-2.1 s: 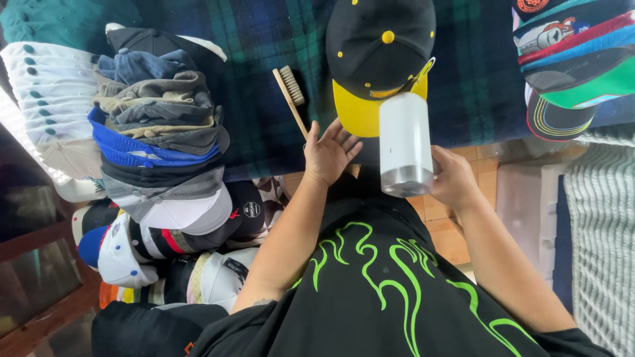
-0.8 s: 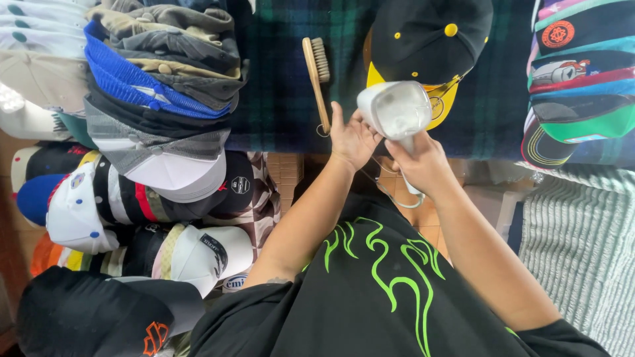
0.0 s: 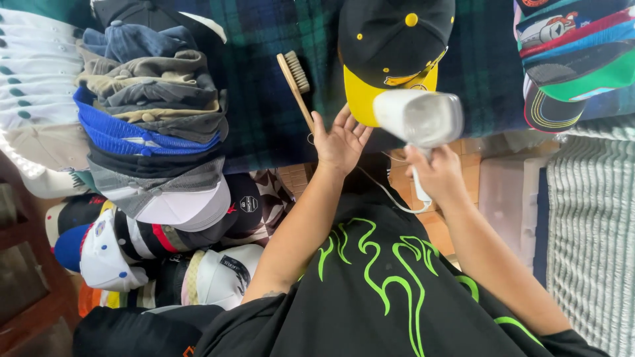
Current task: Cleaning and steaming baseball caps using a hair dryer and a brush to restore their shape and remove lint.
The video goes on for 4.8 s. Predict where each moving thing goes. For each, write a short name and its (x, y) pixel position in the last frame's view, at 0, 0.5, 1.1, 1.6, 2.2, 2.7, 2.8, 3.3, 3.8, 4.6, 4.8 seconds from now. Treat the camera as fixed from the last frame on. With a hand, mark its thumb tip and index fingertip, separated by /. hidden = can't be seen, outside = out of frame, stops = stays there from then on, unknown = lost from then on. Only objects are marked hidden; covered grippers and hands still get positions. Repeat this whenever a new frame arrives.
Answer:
white handheld steamer: (417, 117) (436, 116) (464, 90) (472, 81) (478, 77) (486, 59) (477, 80) (469, 66) (476, 41) (487, 99) (487, 99)
black cap with yellow brim: (394, 50) (392, 52) (386, 50) (387, 48) (388, 43) (387, 42) (389, 42) (381, 47) (389, 45) (408, 20) outside
left hand: (309, 112)/(352, 101) (329, 110)/(381, 102) (336, 119)/(381, 106) (359, 108)/(395, 97) (373, 105)/(400, 90) (372, 106)/(395, 95) (376, 105)/(399, 93) (330, 129)/(357, 115) (352, 112)/(343, 106) (360, 59)/(339, 32) (354, 1)/outside
right hand: (400, 154)/(412, 158) (425, 146)/(431, 159) (454, 123)/(456, 134) (462, 115)/(463, 125) (472, 109)/(470, 119) (484, 91)/(475, 96) (478, 110)/(473, 122) (474, 103)/(485, 83) (466, 88)/(485, 58) (451, 70)/(462, 41) (505, 33)/(500, 20)

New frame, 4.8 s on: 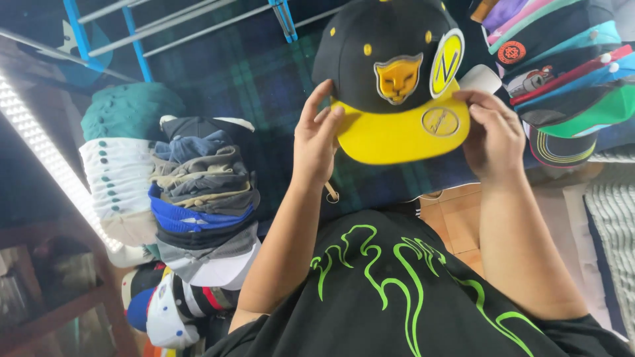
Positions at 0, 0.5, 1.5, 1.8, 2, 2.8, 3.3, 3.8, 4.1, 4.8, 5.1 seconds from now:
black cap with yellow brim: (393, 81) (411, 84) (542, 13) (617, 14) outside (535, 59) outside outside outside outside outside
left hand: (339, 110)/(330, 85) (327, 98)/(343, 86) (444, 16)/outside (630, 2)/outside outside (508, 57)/(513, 42) (475, 70)/(465, 58) outside outside outside outside
right hand: (471, 107)/(464, 99) (491, 68)/(486, 94) (617, 26)/outside outside outside (584, 41)/(582, 2) outside outside outside outside outside

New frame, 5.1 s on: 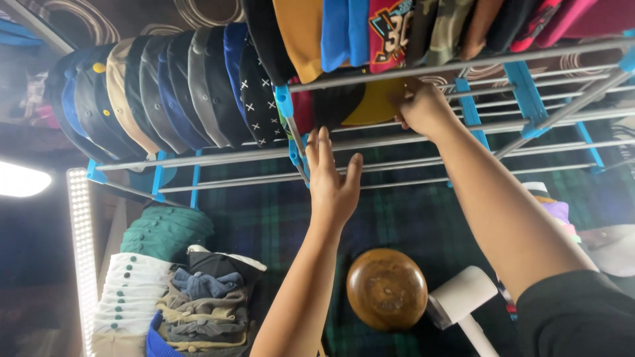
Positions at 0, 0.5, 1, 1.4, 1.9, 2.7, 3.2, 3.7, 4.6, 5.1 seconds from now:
grey cap with black brim: (610, 253) (610, 253) (610, 253) (610, 253) (610, 253) outside outside (568, 285) (369, 322) (370, 330)
left hand: (357, 156)/(323, 126) (383, 227)/(368, 190) (478, 336)/(488, 322) (575, 356)/(572, 336) (619, 352)/(624, 341) outside (621, 285)/(611, 281) (548, 337)/(541, 314) outside outside
right hand: (399, 97)/(399, 84) (409, 148)/(407, 132) (510, 321)/(505, 308) outside outside outside outside (616, 354)/(583, 311) outside outside

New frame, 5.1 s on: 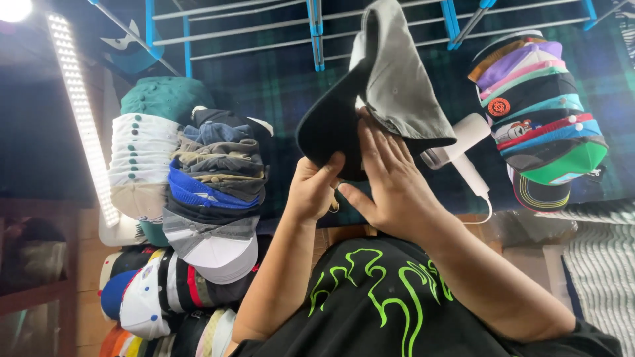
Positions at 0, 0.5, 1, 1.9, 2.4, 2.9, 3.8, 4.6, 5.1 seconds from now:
grey cap with black brim: (382, 94) (413, 94) (516, 67) (578, 80) (511, 55) (492, 63) (432, 115) (388, 118) (393, 128)
left hand: (339, 157)/(348, 150) (350, 164)/(354, 156) (453, 152)/(467, 132) (505, 146)/(546, 135) (447, 128)/(448, 118) (412, 134)/(414, 125) (376, 150)/(375, 151) (388, 173)/(386, 183) (400, 179)/(398, 198)
right hand: (343, 186)/(361, 123) (412, 135)/(467, 75) (534, 70)/(546, 49) (532, 84)/(548, 38) (511, 102)/(521, 39) outside/(583, 17) (497, 64)/(477, 55) (389, 81)/(369, 77) (380, 86)/(371, 85)

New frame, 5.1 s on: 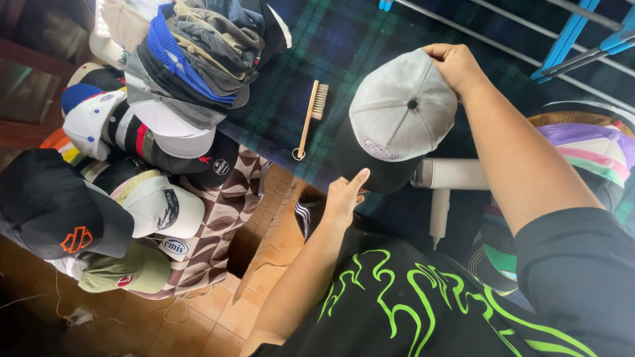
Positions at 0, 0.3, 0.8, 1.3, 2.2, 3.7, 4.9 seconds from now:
left hand: (368, 169)/(354, 185) (367, 167)/(357, 174) (359, 139)/(343, 126) (357, 140)/(341, 127) (352, 134)/(341, 117) (410, 96)/(415, 73) (381, 80)/(385, 68)
right hand: (418, 64)/(411, 57) (424, 53)/(420, 48) (427, 96)/(437, 72) (448, 93)/(441, 72) (458, 107)/(443, 91) (422, 102)/(435, 82) (440, 123)/(443, 109)

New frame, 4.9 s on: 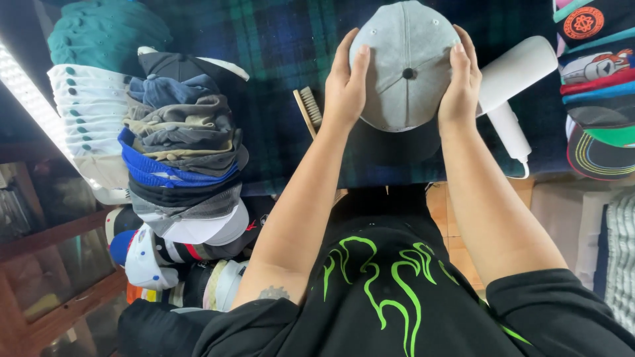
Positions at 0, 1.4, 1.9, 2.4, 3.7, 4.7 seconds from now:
wooden brush: (309, 112) (306, 111) (311, 124) (343, 119) (500, 56) (508, 66)
left hand: (363, 51)/(355, 31) (331, 127)/(320, 111) (328, 145)/(322, 139) (368, 159)/(360, 139) (434, 73)/(407, 43) (430, 94)/(403, 47)
right hand: (461, 47)/(450, 27) (453, 99)/(464, 77) (439, 133)/(443, 128) (497, 120)/(488, 111) (501, 81)/(503, 46) (499, 95)/(510, 75)

